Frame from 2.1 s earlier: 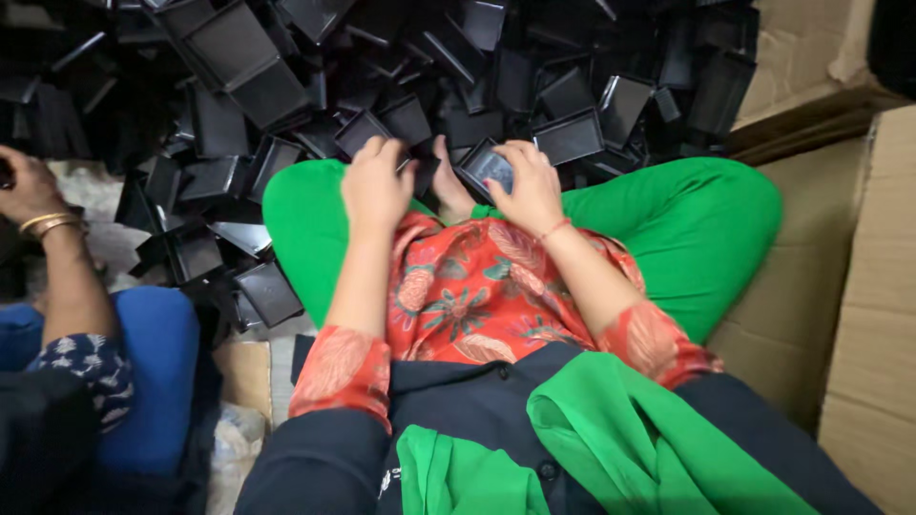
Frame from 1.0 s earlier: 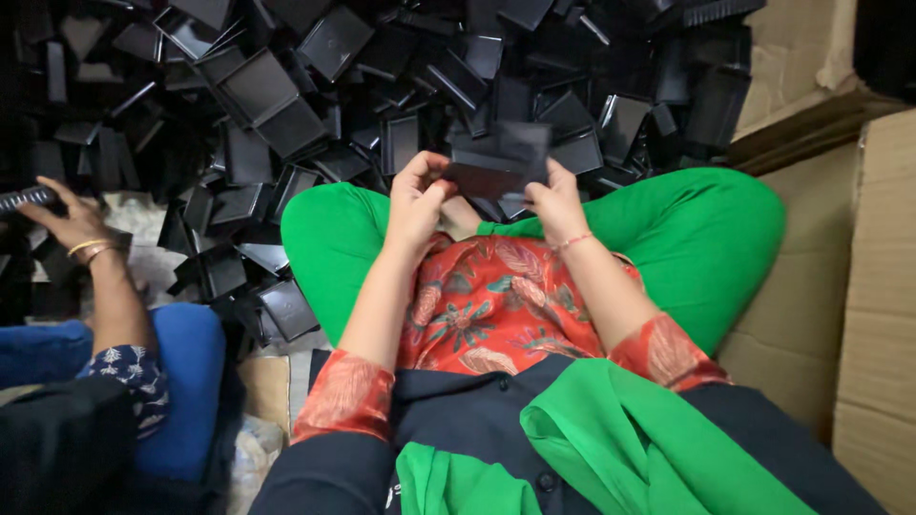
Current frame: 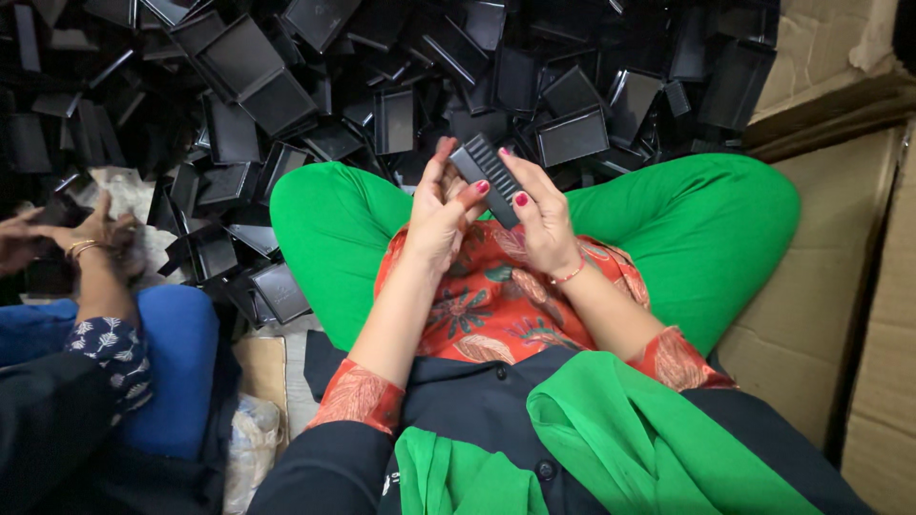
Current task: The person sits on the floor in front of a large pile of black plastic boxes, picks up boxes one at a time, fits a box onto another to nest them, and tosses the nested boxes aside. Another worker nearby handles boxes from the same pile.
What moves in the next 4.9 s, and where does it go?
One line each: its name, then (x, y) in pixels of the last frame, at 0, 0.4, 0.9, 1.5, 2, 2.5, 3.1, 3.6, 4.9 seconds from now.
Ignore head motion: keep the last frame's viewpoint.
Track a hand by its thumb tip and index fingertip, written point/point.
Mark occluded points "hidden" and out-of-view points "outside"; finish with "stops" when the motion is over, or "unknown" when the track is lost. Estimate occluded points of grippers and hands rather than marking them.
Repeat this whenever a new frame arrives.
black ribbed plastic box: (491, 179) (471, 192) (484, 155) hidden hidden hidden hidden hidden hidden
black plastic box: (478, 183) (456, 195) (478, 166) hidden hidden hidden hidden hidden hidden
black plastic box: hidden hidden hidden hidden (512, 85) (443, 114) (494, 169) (480, 211) hidden
black ribbed plastic box: (571, 137) (571, 137) (571, 137) (571, 137) (551, 120) (535, 106) (471, 198) (471, 237) hidden
left hand: (482, 188)/(455, 137) (468, 198)/(441, 152) (486, 152)/(438, 120) (463, 120)/(454, 96) (513, 107)/(488, 51) (448, 140)/(442, 114) (506, 187)/(471, 124) (507, 230)/(463, 143) (460, 59)/(442, 12)
right hand: (516, 198)/(504, 157) (480, 242)/(482, 176) (503, 211)/(496, 176) (581, 107)/(606, 76) (548, 139)/(611, 85) (567, 117)/(578, 88) (509, 219)/(525, 162) (528, 230)/(520, 176) (559, 152)/(569, 123)

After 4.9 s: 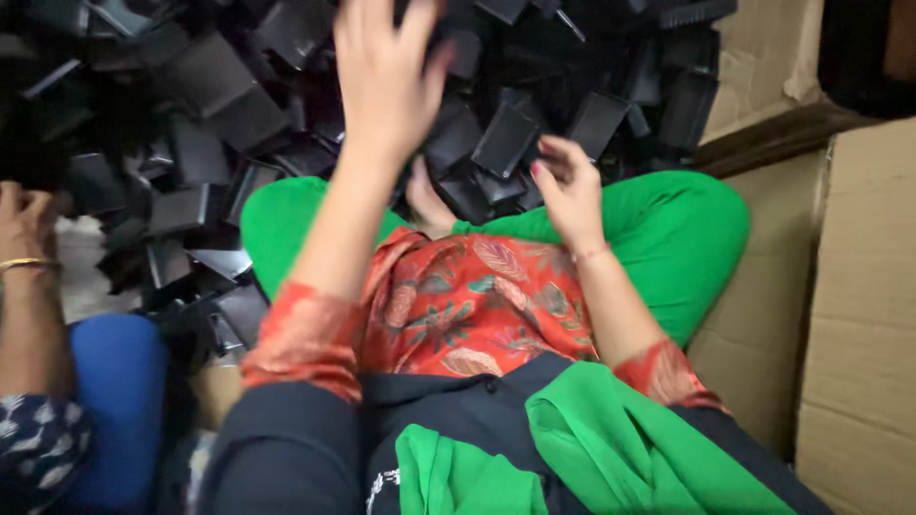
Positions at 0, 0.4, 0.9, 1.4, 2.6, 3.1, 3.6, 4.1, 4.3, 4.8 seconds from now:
black ribbed plastic box: (505, 140) (506, 140) (563, 100) (532, 137) (488, 239) (448, 260) (480, 242) hidden hidden hidden
black plastic box: hidden hidden (502, 178) (456, 190) (471, 230) (442, 259) (476, 252) hidden hidden hidden
left hand: (446, 80)/(431, 35) (412, 163)/(397, 151) (500, 206)/(510, 188) (431, 175)/(445, 147) (482, 254)/(457, 161) (451, 271)/(421, 198) (484, 257)/(445, 213) (423, 29)/(406, 2) (439, 164)/(430, 146) (430, 165)/(409, 137)
right hand: (535, 168)/(544, 141) (509, 161)/(540, 144) (566, 135)/(569, 121) (577, 159)/(541, 131) (509, 257)/(500, 201) (476, 285)/(460, 236) (512, 265)/(496, 226) (542, 172)/(546, 154) (548, 121)/(565, 91) (506, 156)/(522, 131)

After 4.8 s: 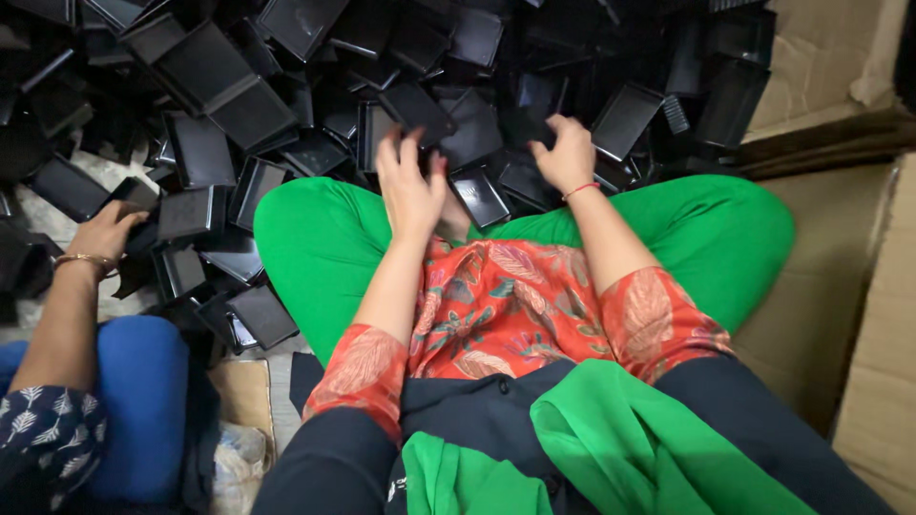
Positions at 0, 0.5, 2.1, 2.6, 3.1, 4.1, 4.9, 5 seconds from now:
black ribbed plastic box: (532, 129) (587, 154) (486, 211) (511, 176) hidden hidden hidden hidden
black plastic box: (375, 137) (368, 142) (471, 213) (494, 176) hidden hidden hidden hidden
black plastic box: hidden hidden hidden hidden hidden (395, 135) (429, 167) (436, 164)
black ribbed plastic box: hidden hidden hidden hidden hidden hidden (649, 107) (609, 93)
left hand: (443, 161)/(421, 132) (434, 141)/(398, 87) (487, 231)/(438, 168) (449, 168)/(459, 128) (445, 102)/(434, 68) (437, 151)/(372, 98) (428, 155)/(415, 121) (438, 156)/(421, 115)
right hand: (523, 145)/(541, 118) (615, 154)/(581, 121) (502, 263)/(506, 201) (504, 222)/(503, 187) (532, 177)/(542, 152) (503, 140)/(517, 106) (654, 96)/(667, 62) (627, 99)/(642, 51)

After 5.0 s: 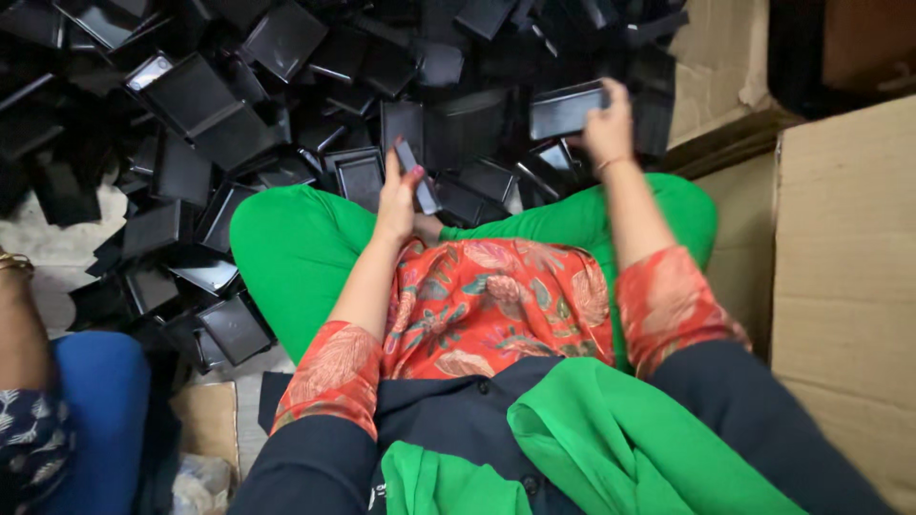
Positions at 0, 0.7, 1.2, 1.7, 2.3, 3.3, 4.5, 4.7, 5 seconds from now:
black plastic box: (417, 176) (465, 190) (463, 202) (462, 215) (446, 225) (450, 219) hidden hidden hidden
black ribbed plastic box: (567, 112) (504, 175) (478, 199) (472, 208) (454, 218) (460, 213) hidden hidden hidden
left hand: (419, 167)/(401, 132) (487, 219)/(442, 140) (486, 233)/(445, 166) (475, 228)/(436, 167) (457, 226)/(426, 181) (462, 224)/(427, 187) unknown
right hand: (582, 115)/(591, 76) (497, 205)/(500, 155) (491, 212)/(484, 173) (490, 216)/(473, 180) (489, 218)/(465, 189) (481, 228)/(467, 191) (645, 94)/(686, 54) (628, 123)/(674, 90) (623, 122)/(647, 96)

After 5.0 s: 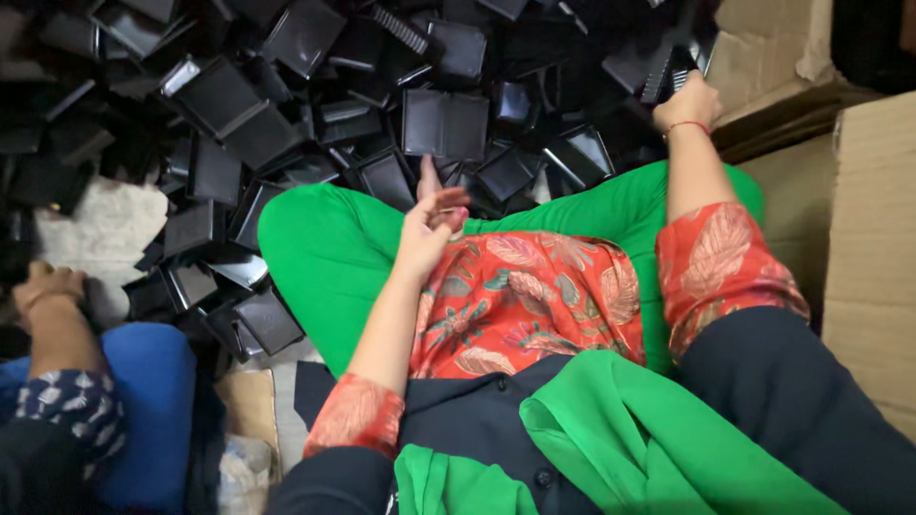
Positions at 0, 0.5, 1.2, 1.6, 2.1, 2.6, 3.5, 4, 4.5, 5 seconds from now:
black plastic box: (673, 77) (457, 153) (441, 190) (449, 188) (450, 184) (465, 201) (460, 206) (463, 156) hidden hidden
black ribbed plastic box: hidden hidden hidden (630, 47) (483, 105) (481, 188) (469, 201) (469, 147) hidden hidden
black plastic box: hidden hidden hidden hidden hidden (542, 164) (542, 164) (542, 164) (536, 159) (452, 152)
left hand: (457, 208)/(456, 187) (461, 182)/(420, 145) (424, 173)/(443, 175) (435, 168)/(459, 172) (425, 169)/(435, 162) (476, 207)/(454, 158) (469, 202)/(447, 163) (472, 140)/(417, 114) unknown
right hand: (658, 100)/(686, 70) (460, 169)/(457, 143) (572, 70)/(558, 50) (567, 74)/(593, 48) (497, 105)/(537, 39) (495, 203)/(483, 171) (478, 229)/(475, 183) (481, 214)/(478, 192) (509, 156)/(521, 120) (474, 170)/(474, 156)

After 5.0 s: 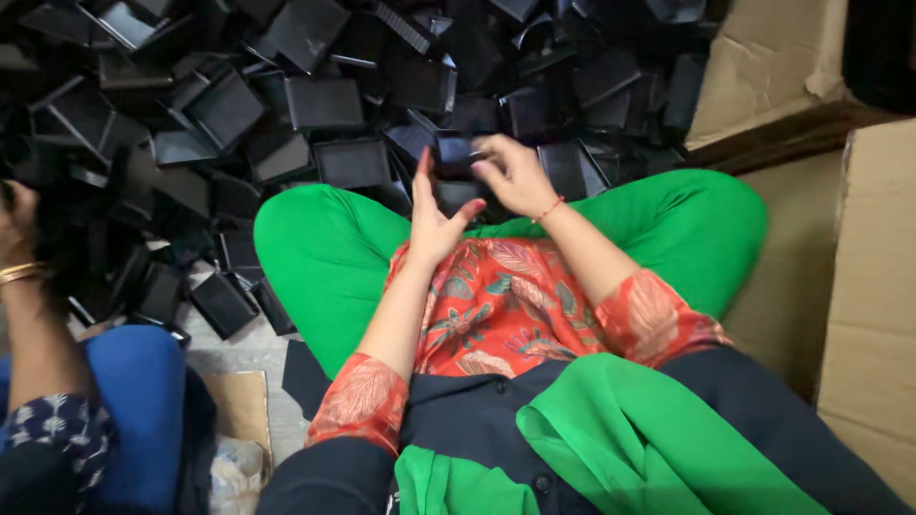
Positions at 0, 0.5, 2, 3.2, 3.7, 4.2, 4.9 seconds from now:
black plastic box: (458, 154) (456, 196) (472, 207) hidden hidden hidden hidden
black ribbed plastic box: hidden (610, 87) (487, 198) hidden hidden hidden hidden
black plastic box: hidden hidden hidden hidden (510, 151) (458, 193) (470, 191)
black ribbed plastic box: hidden hidden (481, 78) (481, 78) (481, 78) (481, 79) (487, 183)
left hand: (474, 199)/(428, 149) (449, 184)/(442, 158) (483, 205)/(465, 163) (421, 163)/(458, 165) (467, 177)/(468, 166) (438, 172)/(455, 165) (484, 200)/(469, 156)
right hand: (479, 172)/(479, 158) (594, 111)/(595, 48) (499, 201)/(491, 171) unknown

